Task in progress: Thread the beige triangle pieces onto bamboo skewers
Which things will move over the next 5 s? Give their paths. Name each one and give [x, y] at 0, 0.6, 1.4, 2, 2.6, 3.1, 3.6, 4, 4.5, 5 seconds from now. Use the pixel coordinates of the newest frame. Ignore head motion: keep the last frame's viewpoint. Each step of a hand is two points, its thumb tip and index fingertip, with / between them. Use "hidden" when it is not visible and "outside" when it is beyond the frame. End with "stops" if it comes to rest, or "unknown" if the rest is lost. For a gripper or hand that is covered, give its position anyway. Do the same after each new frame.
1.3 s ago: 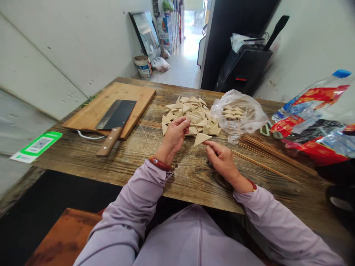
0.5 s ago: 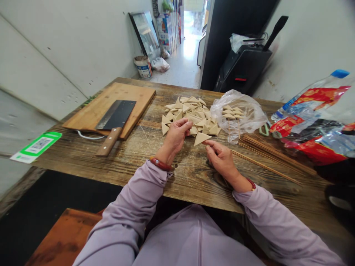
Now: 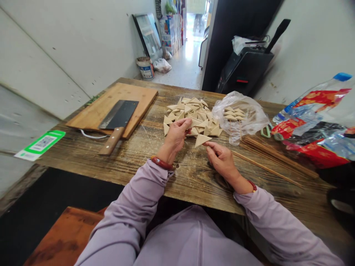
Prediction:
beige triangle piece: [190, 121] [191, 122] [196, 124] [197, 126] [197, 126] [198, 127] [199, 127] [196, 125] [194, 125] [193, 125]
left hand: [195, 118]/[193, 122] [196, 120]/[194, 125] [197, 121]/[195, 125] [200, 123]/[196, 129] [199, 122]/[196, 124] [200, 123]/[197, 126] [201, 124]/[198, 129] [197, 121]/[193, 124] [192, 120]/[190, 124] [192, 121]/[190, 126]

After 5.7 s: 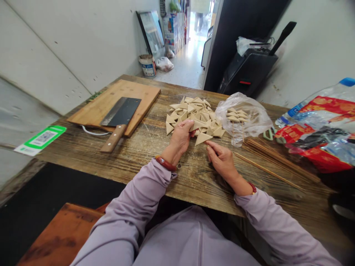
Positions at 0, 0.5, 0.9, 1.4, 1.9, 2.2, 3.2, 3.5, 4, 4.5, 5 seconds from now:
bamboo skewer with beige triangle: [203, 138] [203, 137] [204, 136] [202, 138] [203, 138] [203, 137] [218, 131] [217, 132] [210, 137] [208, 138] [206, 140]
beige triangle piece: [196, 126] [197, 126] [198, 125] [198, 126] [200, 128] [200, 128] [215, 123] [214, 123] [206, 128] [203, 130] [201, 131]
left hand: [196, 121]/[194, 126] [199, 122]/[195, 127] [194, 117]/[196, 121] [198, 121]/[199, 124] [203, 122]/[203, 128] [204, 122]/[203, 129] [194, 133]/[193, 132] [193, 134]/[193, 131] [195, 119]/[191, 118] [192, 121]/[190, 117] [192, 120]/[190, 117]
right hand: [208, 148]/[203, 143] [207, 147]/[203, 142] [208, 146]/[204, 142] [207, 148]/[202, 146] [208, 147]/[204, 145] [208, 147]/[204, 146] [222, 141]/[218, 139] [221, 141]/[216, 140] [214, 147]/[210, 146] [213, 149]/[209, 147] [212, 150]/[207, 148]

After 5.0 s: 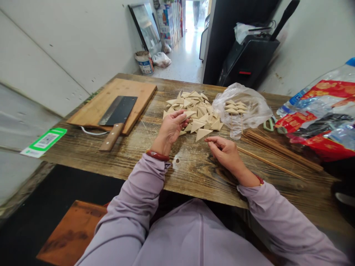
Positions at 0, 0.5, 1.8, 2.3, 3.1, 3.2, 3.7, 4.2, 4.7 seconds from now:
left hand: [188, 115]/[186, 112] [187, 115]/[186, 112] [193, 118]/[192, 113] [189, 111]/[190, 114] stops

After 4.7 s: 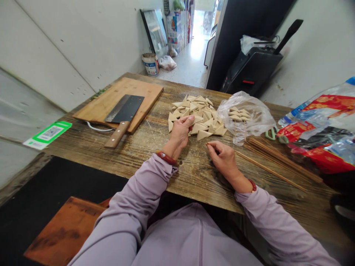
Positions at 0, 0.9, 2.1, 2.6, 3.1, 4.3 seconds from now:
left hand: [197, 116]/[196, 119] [198, 116]/[197, 120] [198, 116]/[197, 120] [190, 111]/[194, 116] [195, 114]/[195, 117] [198, 116]/[197, 121]

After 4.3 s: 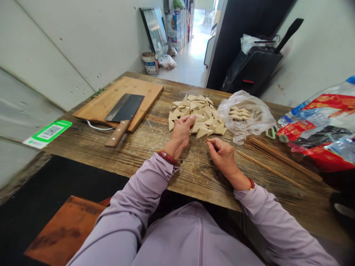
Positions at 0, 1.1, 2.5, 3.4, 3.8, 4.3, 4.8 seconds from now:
bamboo skewer with beige triangle: [203, 132] [207, 130] [211, 131] [209, 131] [207, 132] stops
beige triangle piece: [199, 126] [203, 122] [207, 124] [207, 123] [204, 125] stops
beige triangle piece: [197, 118] [199, 115] [204, 122] [202, 115] [201, 116] stops
left hand: [199, 115]/[197, 119] [193, 109]/[196, 115] [212, 124]/[209, 126] [208, 120]/[207, 124] [203, 115]/[204, 117] [205, 119]/[202, 116] [204, 121]/[199, 112]

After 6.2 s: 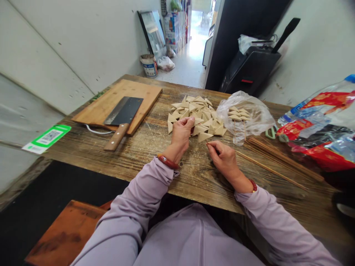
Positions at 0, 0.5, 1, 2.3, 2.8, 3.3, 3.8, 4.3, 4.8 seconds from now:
bamboo skewer with beige triangle: [204, 137] [206, 135] [212, 131] [244, 114] [235, 113] stops
beige triangle piece: [200, 130] [202, 129] [209, 124] [241, 110] [236, 110] stops
beige triangle piece: [197, 121] [197, 120] [205, 117] [238, 105] stops
left hand: [198, 116]/[196, 122] [193, 113]/[197, 117] [195, 115]/[198, 117] [202, 117]/[202, 119] [202, 117]/[203, 119] [202, 118]/[203, 119] [202, 118]/[203, 120] [207, 121]/[208, 123] [208, 121]/[208, 123]
right hand: [209, 146]/[206, 148] [211, 144]/[208, 147] [214, 139]/[211, 142] [250, 121]/[246, 123] [225, 118]/[224, 121] [259, 141]/[254, 140] [256, 157]/[252, 159] [253, 157]/[253, 159] [251, 150]/[250, 155]

